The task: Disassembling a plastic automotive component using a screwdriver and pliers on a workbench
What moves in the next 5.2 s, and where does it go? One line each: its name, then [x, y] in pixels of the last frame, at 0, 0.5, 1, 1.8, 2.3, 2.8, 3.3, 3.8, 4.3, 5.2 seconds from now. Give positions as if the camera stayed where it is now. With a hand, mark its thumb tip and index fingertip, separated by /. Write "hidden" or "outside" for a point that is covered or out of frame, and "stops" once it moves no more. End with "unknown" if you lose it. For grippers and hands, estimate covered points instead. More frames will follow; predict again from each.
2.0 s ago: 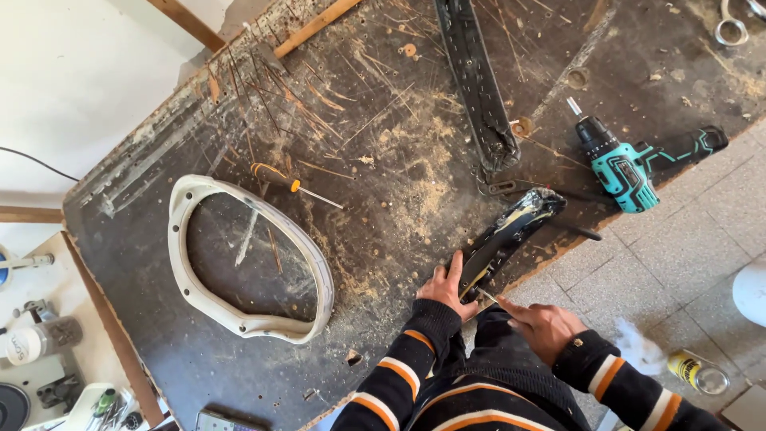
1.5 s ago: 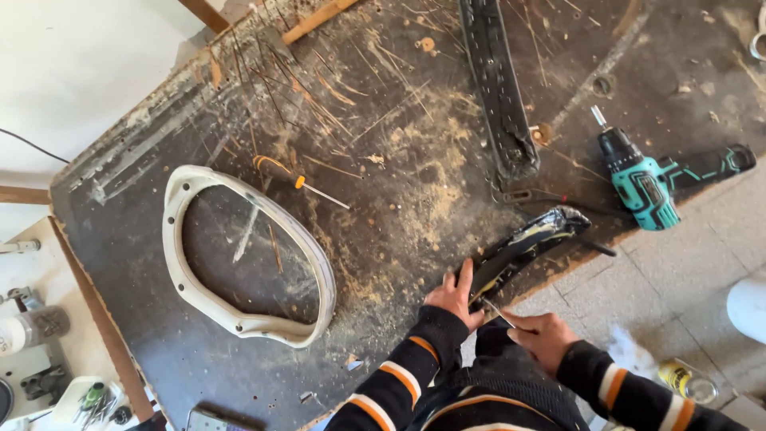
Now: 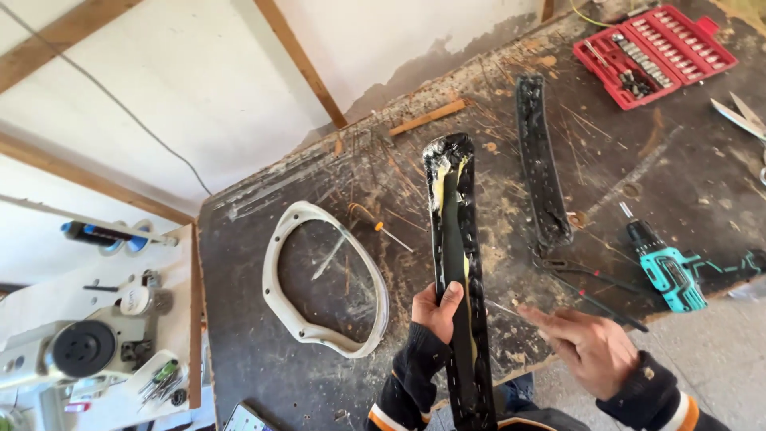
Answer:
long curved black padded trim with exposed yellow foam: [458, 275] [456, 278] [468, 276] [462, 281] [452, 280] [456, 272] [462, 276] [467, 280] [436, 275] [446, 274]
screwdriver with long steel shaft: [518, 314] [512, 319] [519, 326] [522, 324] [529, 324] [522, 334] [520, 340] [524, 349] [521, 362] [522, 370]
left hand: [458, 283]/[458, 300] [455, 290]/[454, 314] [471, 303]/[466, 324] [466, 305]/[475, 317] [451, 292]/[462, 302] [465, 298]/[464, 317] [470, 310]/[468, 325] [467, 312]/[481, 318] [442, 295]/[441, 320] [460, 305]/[461, 324]
right hand: [547, 332]/[524, 303] [539, 341]/[517, 312] [553, 389]/[528, 324] [568, 321]/[529, 318] [561, 345]/[536, 317] [571, 357]/[530, 330] [566, 368]/[529, 336] [539, 347]/[517, 330] [556, 384]/[527, 356] [552, 422]/[529, 361]

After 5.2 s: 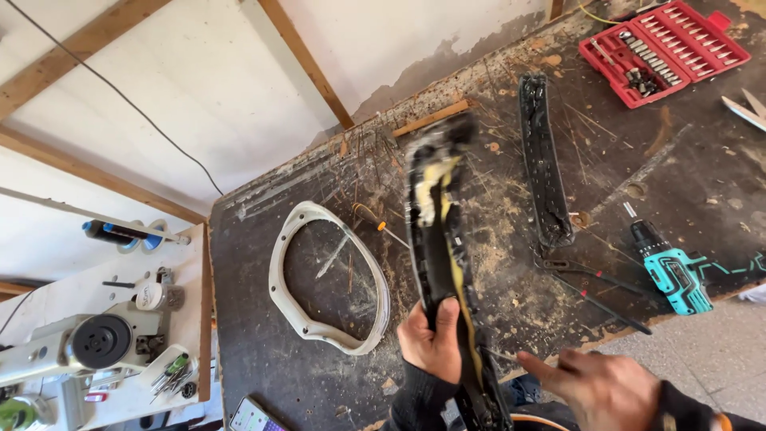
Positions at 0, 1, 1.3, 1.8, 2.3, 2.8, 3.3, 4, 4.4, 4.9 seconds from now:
long curved black padded trim with exposed yellow foam: [440, 271] [427, 264] [428, 260] [437, 263] [435, 264] [442, 277] [425, 265] [445, 272] [436, 273] [442, 267]
screwdriver with long steel shaft: [518, 369] [513, 364] [523, 367] [526, 382] [511, 367] [504, 369] [524, 390] [536, 418] stops
left hand: [452, 301]/[455, 321] [437, 287]/[438, 312] [441, 288]/[443, 309] [450, 291]/[455, 303] [444, 289]/[441, 314] [439, 291]/[453, 298] [434, 284]/[437, 301] [468, 343]/[497, 338] [456, 347]/[490, 350] [460, 346]/[495, 347]
right hand: [548, 421]/[526, 360] [548, 387]/[520, 355] [570, 385]/[532, 359] outside/[533, 372] [557, 396]/[517, 363] [532, 379]/[505, 357] [560, 414]/[532, 379] outside/[547, 416] outside/[549, 420] outside/[544, 414]

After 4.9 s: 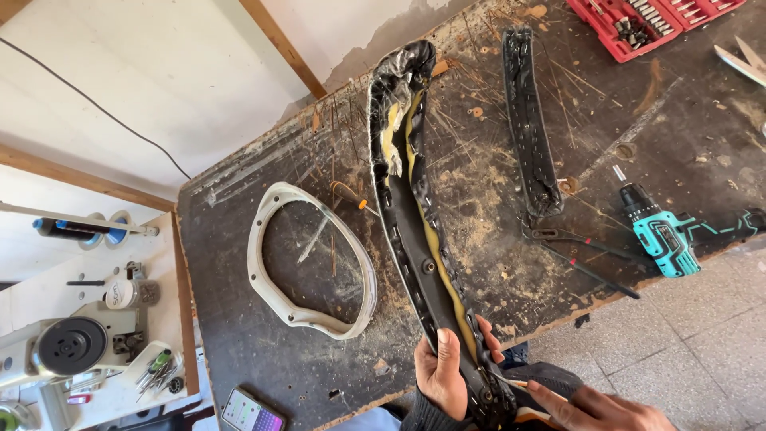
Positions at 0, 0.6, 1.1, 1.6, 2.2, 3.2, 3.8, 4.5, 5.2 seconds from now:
long curved black padded trim with exposed yellow foam: [423, 245] [464, 241] [437, 251] [437, 256] [411, 257] [452, 247] [442, 263] [410, 256] [430, 263]
screwdriver with long steel shaft: [523, 384] [517, 385] [503, 381] [500, 377] [513, 377] [517, 388] [511, 398] [525, 396] [519, 423]
left hand: [445, 327]/[481, 323] [468, 338]/[492, 333] [441, 317]/[482, 342] [432, 313]/[472, 305] [423, 309]/[460, 316] [458, 332]/[474, 330] [440, 324]/[475, 329] [428, 317]/[464, 320] [435, 329]/[484, 348]
right hand: [550, 429]/[532, 381] [554, 416]/[520, 391] [537, 401]/[504, 373] [530, 400]/[497, 372] [552, 400]/[521, 366] [559, 429]/[526, 391] [546, 414]/[513, 397] [562, 421]/[528, 392] outside/[527, 413]

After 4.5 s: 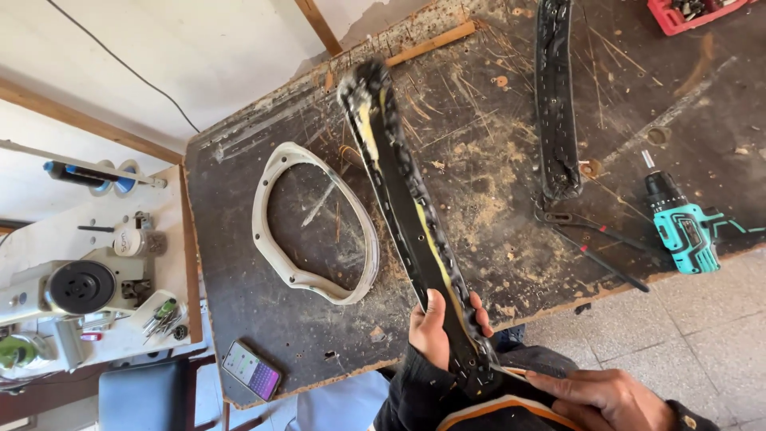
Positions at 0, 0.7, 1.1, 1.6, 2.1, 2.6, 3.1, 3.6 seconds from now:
long curved black padded trim with exposed yellow foam: [419, 230] [439, 238] [450, 257] [402, 225] [419, 228] [428, 256] [358, 241] [372, 235]
screwdriver with long steel shaft: [523, 378] [514, 403] [498, 389] [527, 391] [527, 393] [509, 404] [517, 387] [526, 391]
left hand: [432, 292]/[469, 299] [439, 305]/[487, 329] [442, 300]/[477, 289] [427, 299]/[469, 309] [444, 310]/[478, 313] [427, 304]/[465, 307] [402, 302]/[439, 293] [427, 313]/[457, 295]
right hand: [558, 406]/[526, 375] outside/[522, 394] [534, 410]/[504, 384] [565, 423]/[536, 387] outside/[534, 389] [548, 421]/[511, 395] [553, 418]/[524, 380] [559, 420]/[527, 383]

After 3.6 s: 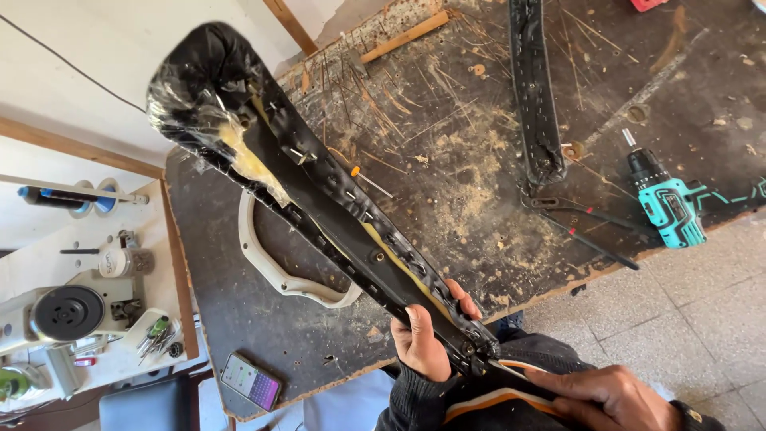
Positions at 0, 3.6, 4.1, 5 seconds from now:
long curved black padded trim with exposed yellow foam: [353, 235] [245, 321] [308, 264] [266, 238]
screwdriver with long steel shaft: [522, 377] [452, 315] [459, 313] [479, 326]
left hand: [414, 309]/[444, 288] [337, 390]/[352, 348] [339, 263]/[353, 249] [341, 273]/[372, 241]
right hand: [556, 403]/[522, 370] [460, 336]/[456, 316] [473, 327]/[469, 297] [505, 355]/[482, 316]

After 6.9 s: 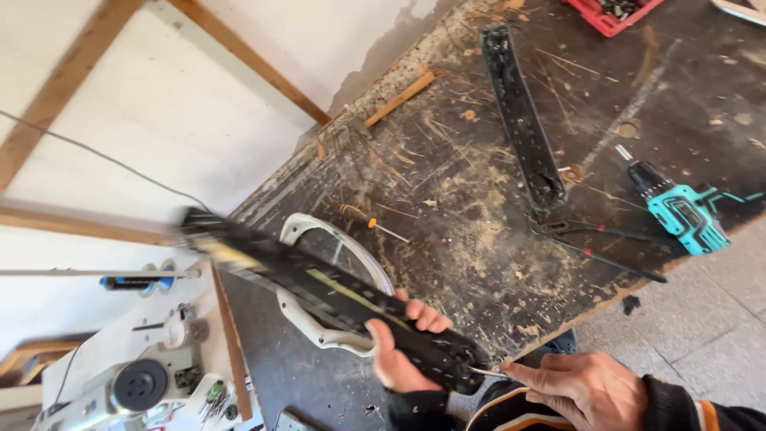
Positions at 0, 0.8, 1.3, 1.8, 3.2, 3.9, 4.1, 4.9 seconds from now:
long curved black padded trim with exposed yellow foam: [335, 297] [309, 304] [315, 296] [364, 296] [285, 386] [268, 368] [308, 337] [468, 362]
screwdriver with long steel shaft: [500, 375] [518, 370] [516, 393] [503, 373] [498, 370] [487, 363] [480, 361] [502, 280]
left hand: [373, 325]/[401, 297] [379, 333]/[405, 303] [386, 345]/[416, 314] [387, 321]/[412, 297] [374, 372]/[385, 322] [360, 351]/[376, 322] [367, 331]/[385, 314] [435, 344]/[483, 338]
right hand: [531, 398]/[504, 364] [537, 391]/[514, 371] [530, 410]/[499, 393] [527, 389]/[507, 359] [527, 387]/[501, 367] [503, 382]/[481, 362] [498, 376]/[482, 355] [488, 310]/[500, 320]

